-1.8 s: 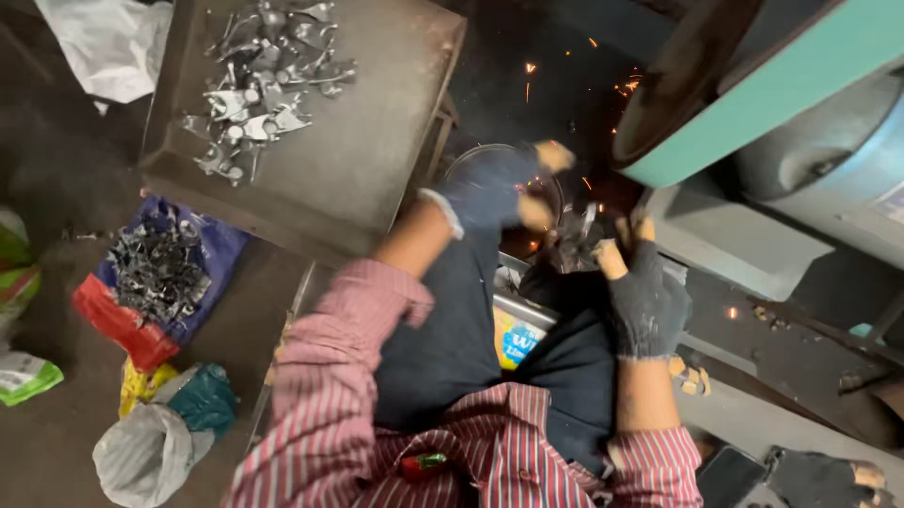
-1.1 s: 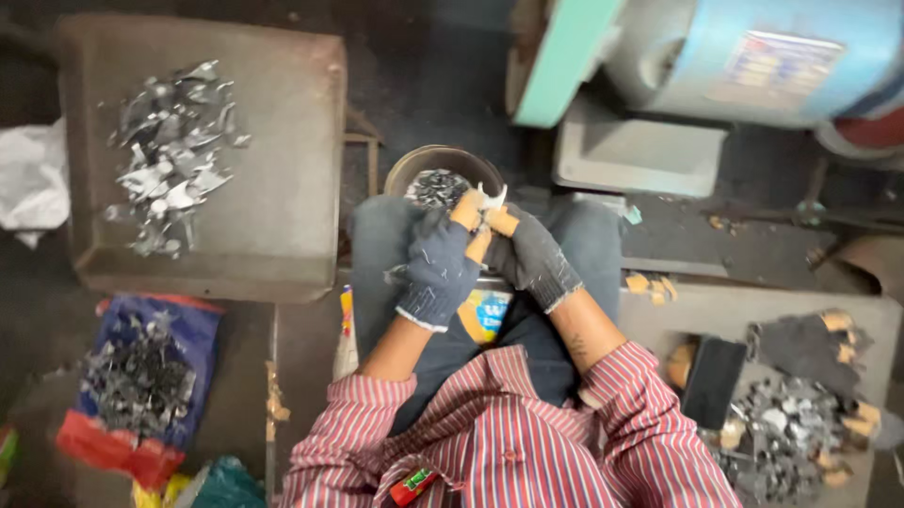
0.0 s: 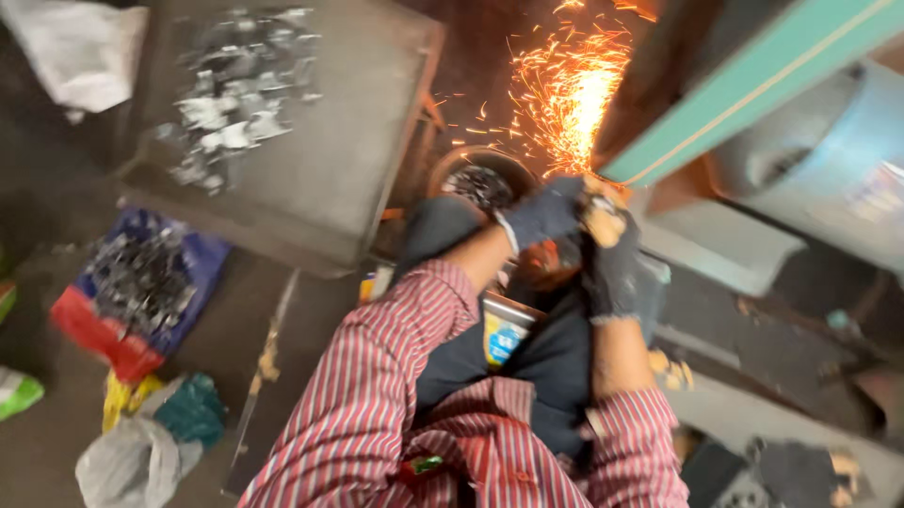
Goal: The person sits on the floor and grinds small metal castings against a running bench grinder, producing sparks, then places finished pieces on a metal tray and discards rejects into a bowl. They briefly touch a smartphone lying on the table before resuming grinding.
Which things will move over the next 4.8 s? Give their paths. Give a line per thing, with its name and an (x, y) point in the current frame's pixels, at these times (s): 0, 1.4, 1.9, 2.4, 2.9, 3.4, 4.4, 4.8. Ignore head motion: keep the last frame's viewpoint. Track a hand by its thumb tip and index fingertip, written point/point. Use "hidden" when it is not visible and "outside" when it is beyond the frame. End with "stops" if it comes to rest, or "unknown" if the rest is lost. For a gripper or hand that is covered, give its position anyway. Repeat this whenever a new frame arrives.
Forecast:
small forked metal casting: (600, 206) (575, 288) (590, 200) hidden hidden hidden hidden hidden
small forked metal casting: hidden hidden hidden hidden (542, 242) (582, 270) (510, 218) hidden
left hand: (614, 220)/(627, 197) (573, 335)/(607, 300) (602, 194)/(618, 194) (333, 85)/(325, 61) (530, 281)/(528, 231) (577, 321)/(601, 265) (414, 145)/(422, 114) (316, 88)/(316, 83)
right hand: (604, 204)/(593, 189) (578, 303)/(581, 263) (579, 208)/(577, 190) (534, 273)/(554, 239) (545, 253)/(518, 245) (563, 295)/(564, 282) (548, 254)/(576, 229) (481, 288)/(502, 246)

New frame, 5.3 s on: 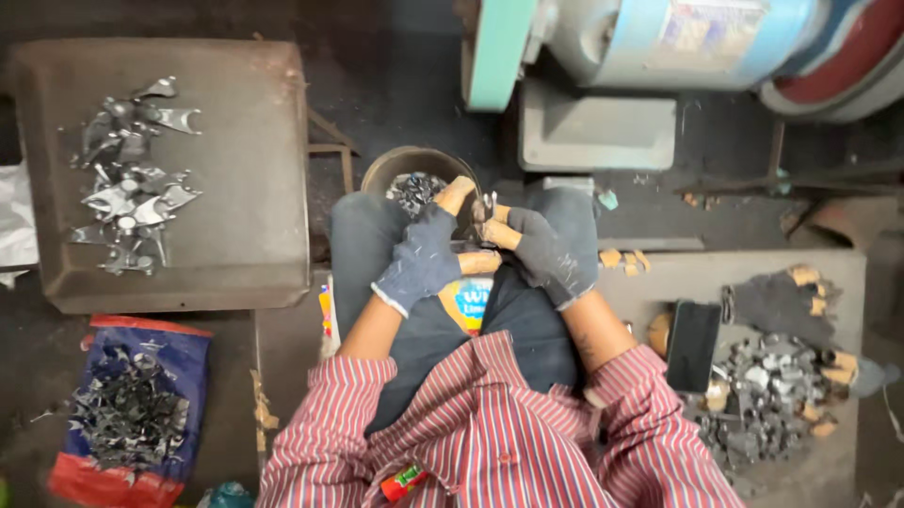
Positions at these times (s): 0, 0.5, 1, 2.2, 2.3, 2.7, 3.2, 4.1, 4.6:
small forked metal casting: (487, 212) (488, 144) (503, 181) hidden hidden hidden hidden hidden hidden
small forked metal casting: (172, 121) (172, 121) (172, 121) (263, 119) (348, 150) (490, 225) (484, 149) hidden hidden
small forked metal casting: hidden hidden hidden hidden hidden (176, 194) (176, 194) (168, 185) (425, 204)
left hand: (497, 252)/(479, 191) (497, 168)/(504, 150) (503, 221)/(512, 174) (263, 110)/(252, 91) (343, 149)/(324, 114) (506, 271)/(498, 209) (489, 144)/(499, 137) (183, 190)/(147, 179) (434, 214)/(425, 183)
right hand: (484, 225)/(470, 217) (482, 172)/(479, 145) (476, 219)/(502, 144) (425, 263)/(437, 230) (418, 242)/(438, 190) (487, 241)/(471, 237) (479, 165)/(473, 144) (433, 243)/(442, 207) (435, 246)/(438, 214)

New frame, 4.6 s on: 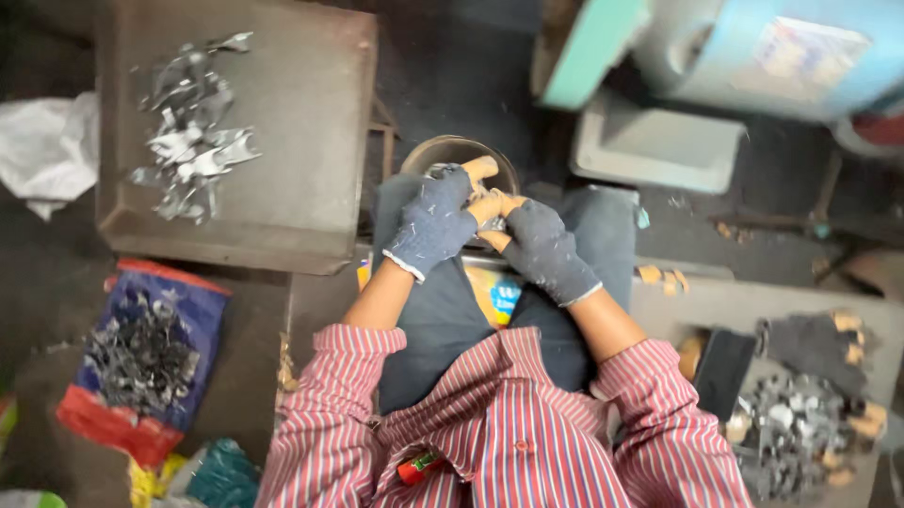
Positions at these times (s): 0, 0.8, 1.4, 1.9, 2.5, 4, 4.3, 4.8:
small forked metal casting: (483, 195) (542, 148) (479, 186) hidden hidden hidden hidden hidden
small forked metal casting: (233, 147) (233, 147) (233, 147) (282, 151) (546, 215) (555, 136) hidden hidden
small forked metal casting: (206, 164) (206, 164) (206, 164) (206, 164) (206, 164) (206, 164) (206, 164) (368, 163)
left hand: (490, 206)/(484, 174) (539, 134)/(555, 141) (380, 147)/(372, 144) (309, 162)/(304, 153) (533, 251)/(532, 195) (568, 187)/(571, 133) (291, 149)/(291, 144) (363, 162)/(354, 137)
right hand: (483, 238)/(489, 207) (534, 157)/(525, 141) (533, 194)/(542, 169) (473, 246)/(480, 210) (535, 232)/(517, 218) (579, 148)/(546, 140) (510, 212)/(523, 177) (462, 239)/(477, 191)

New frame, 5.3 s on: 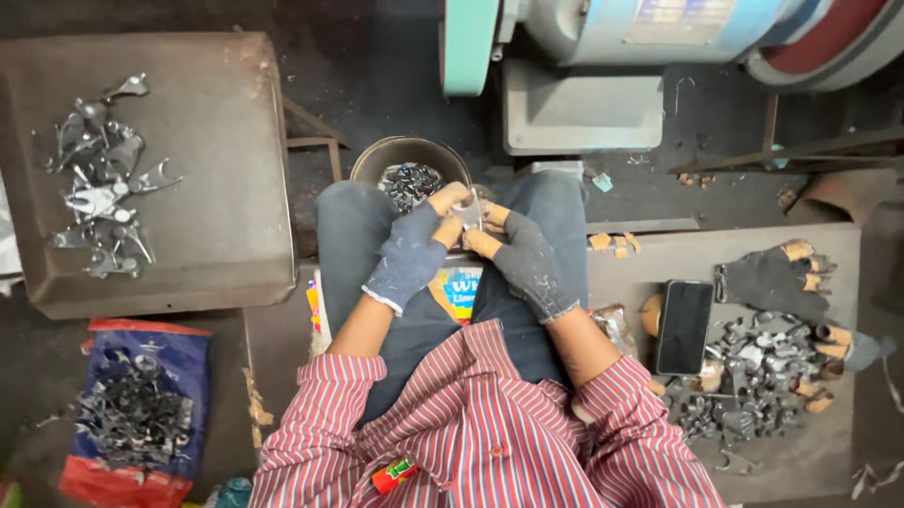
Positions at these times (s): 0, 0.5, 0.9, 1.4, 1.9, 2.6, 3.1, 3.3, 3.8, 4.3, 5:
small forked metal casting: (470, 213) (480, 159) (469, 128) hidden hidden hidden hidden hidden hidden hidden hidden
small forked metal casting: (155, 176) (155, 176) (155, 176) (278, 178) (412, 180) (475, 133) (473, 142) hidden hidden hidden hidden
small forked metal casting: hidden hidden hidden hidden hidden hidden hidden hidden hidden (200, 205) (370, 179)
left hand: (457, 225)/(460, 186) (491, 189)/(495, 157) (483, 145)/(490, 127) (187, 175)/(186, 167) (398, 186)/(383, 154) (488, 153)/(494, 131) (479, 187)/(467, 128) (297, 175)/(245, 125) (182, 192)/(172, 185) (160, 218)/(145, 197) (376, 208)/(343, 178)
right hand: (471, 237)/(466, 207) (470, 197)/(480, 144) (463, 139)/(462, 121) (443, 210)/(445, 178) (403, 215)/(425, 157) (479, 153)/(475, 120) (482, 160)/(480, 118) (464, 181)/(473, 149) (423, 252)/(428, 204) (431, 254)/(438, 209) (397, 219)/(385, 199)

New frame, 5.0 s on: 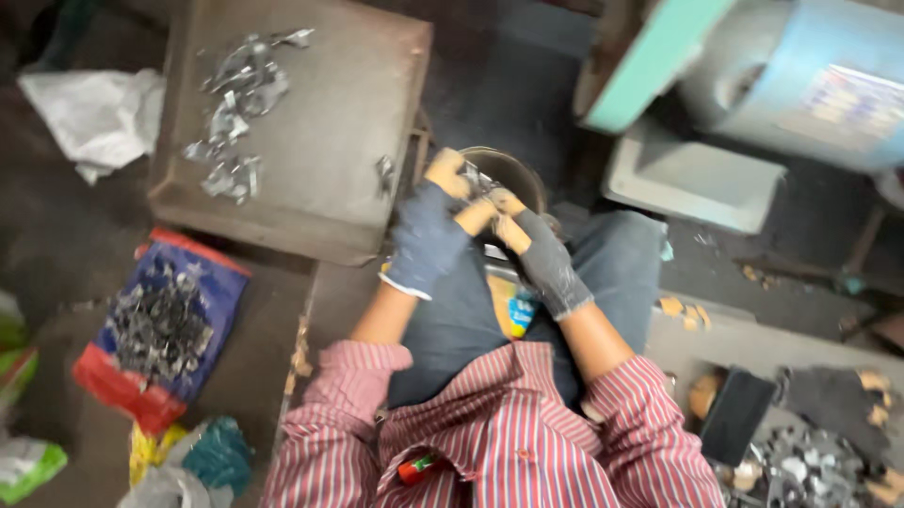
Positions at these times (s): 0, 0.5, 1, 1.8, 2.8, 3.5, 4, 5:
small forked metal casting: (477, 182) (565, 248) (564, 254) (575, 167) hidden hidden hidden hidden
small forked metal casting: hidden hidden hidden hidden (225, 163) (534, 242) (536, 165) (584, 180)
left hand: (479, 210)/(458, 174) (573, 297)/(569, 225) (567, 301)/(578, 248) (576, 185)/(585, 175) (234, 165)/(224, 154) (529, 250)/(532, 229) (551, 164)/(556, 164) (570, 197)/(570, 178)
right hand: (493, 226)/(484, 204) (561, 254)/(539, 259) (563, 266)/(543, 262) (568, 173)/(562, 166) (499, 262)/(514, 225) (544, 224)/(533, 236) (558, 155)/(542, 167) (583, 183)/(590, 169)

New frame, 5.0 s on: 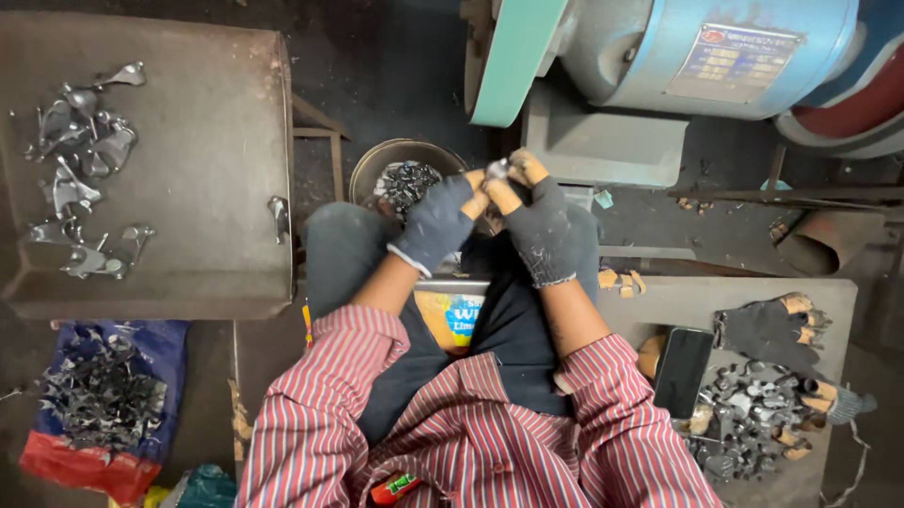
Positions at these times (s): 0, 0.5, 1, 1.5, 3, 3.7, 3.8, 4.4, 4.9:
small forked metal casting: (499, 171) (497, 140) (498, 145) (490, 136) (488, 162) (493, 210) (493, 212) (476, 158) (489, 181)
left hand: (487, 191)/(485, 169) (493, 158)/(488, 149) (487, 158)/(490, 153) (480, 139)/(481, 139) (492, 183)/(502, 152) (507, 249)/(498, 180) (501, 249)/(498, 182) (481, 151)/(493, 151) (498, 219)/(502, 163)
right hand: (497, 177)/(502, 158) (494, 149)/(494, 157) (493, 151)/(485, 155) (500, 142)/(490, 143) (484, 185)/(478, 153) (498, 216)/(466, 210) (509, 220)/(485, 198) (471, 175)/(467, 153) (498, 178)/(485, 182)

